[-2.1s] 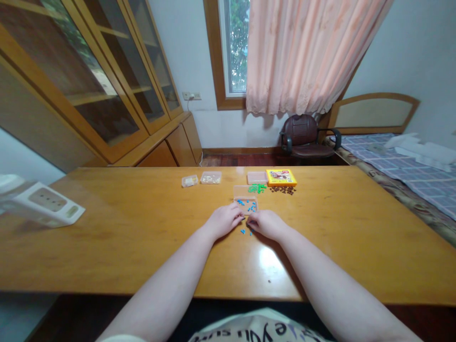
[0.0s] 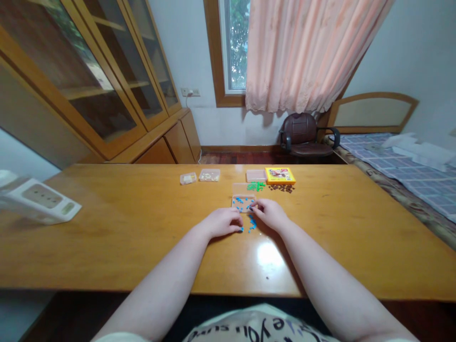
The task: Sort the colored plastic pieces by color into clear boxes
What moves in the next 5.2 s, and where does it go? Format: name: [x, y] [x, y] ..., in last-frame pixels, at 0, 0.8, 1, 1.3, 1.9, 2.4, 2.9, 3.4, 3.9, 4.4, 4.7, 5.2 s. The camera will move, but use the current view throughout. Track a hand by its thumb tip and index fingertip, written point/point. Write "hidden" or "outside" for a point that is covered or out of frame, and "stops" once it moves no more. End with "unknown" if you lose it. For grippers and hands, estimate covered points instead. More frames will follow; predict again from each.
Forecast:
left hand: [241, 231]/[242, 228] [235, 226]/[235, 225] [235, 226]/[233, 225] [235, 225]/[234, 226] [235, 209]/[239, 206] [245, 220]/[245, 219] [245, 220]/[244, 219] [244, 219]/[245, 216] [245, 225]/[250, 224] [244, 223]/[244, 223] [245, 224]/[246, 223] [244, 223]/[242, 222]
right hand: [253, 210]/[251, 210] [245, 227]/[242, 230] [248, 225]/[246, 228] [251, 210]/[249, 210] [254, 219]/[252, 220] [251, 216]/[251, 219] [250, 222]/[248, 223] [252, 218]/[251, 220] [255, 216]/[256, 219] [254, 220]/[256, 221] [255, 205]/[254, 204] [256, 227]/[253, 225]

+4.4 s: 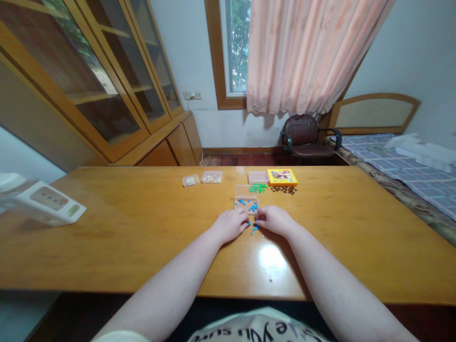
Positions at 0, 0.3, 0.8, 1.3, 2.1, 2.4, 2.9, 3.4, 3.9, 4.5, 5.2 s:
left hand: [247, 224]/[247, 224] [248, 226]/[249, 225] [247, 224]/[245, 224] [238, 205]/[237, 205] [250, 230]/[255, 231] [248, 229]/[250, 228] [247, 225]/[246, 225] [244, 211]/[245, 210] [235, 205]/[238, 203] [236, 206]/[238, 205] [235, 204]/[233, 197]
right hand: [257, 222]/[258, 222] [258, 207]/[257, 206] [259, 228]/[256, 227] [257, 224]/[255, 226] [262, 221]/[258, 221] [260, 222]/[257, 225] [258, 210]/[257, 213] [255, 224]/[253, 225] [253, 232]/[251, 232] [255, 211]/[255, 213] [250, 226]/[248, 228]

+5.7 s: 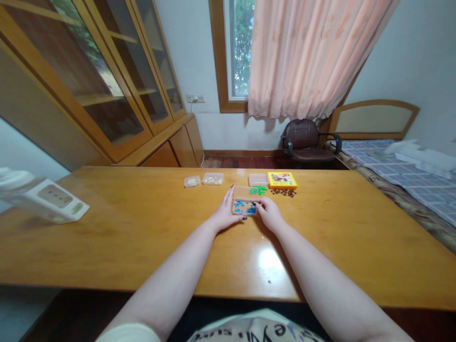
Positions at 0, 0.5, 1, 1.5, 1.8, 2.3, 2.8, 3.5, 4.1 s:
clear plastic box with blue pieces: [244, 206] [244, 206] [245, 210] [242, 203] [238, 190] [235, 177] stops
empty clear pinkish plastic box: [258, 179] [258, 179] [258, 179] [258, 179] [258, 179] [258, 179] [260, 181] [247, 195] [244, 194]
pile of green plastic pieces: [258, 191] [258, 191] [258, 191] [258, 191] [258, 191] [258, 191] [258, 191] [252, 205] [248, 208]
left hand: [243, 218]/[233, 187] [242, 214]/[233, 185] [242, 219]/[244, 212] [248, 226]/[245, 205] [246, 206]/[242, 190] [252, 189]/[247, 174] [262, 195]/[262, 183] [250, 214]/[249, 196] [246, 209]/[246, 194]
right hand: [256, 204]/[253, 205] [254, 206]/[258, 188] [254, 211]/[250, 213] [255, 208]/[250, 206] [262, 201]/[257, 202] [267, 196]/[263, 199] [280, 191]/[274, 188] [255, 204]/[260, 192] [246, 222]/[249, 206]

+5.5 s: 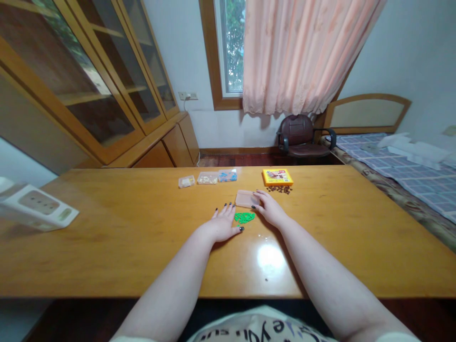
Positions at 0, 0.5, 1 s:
left hand: [243, 229]/[237, 208] [235, 213]/[236, 209] [237, 216]/[235, 196]

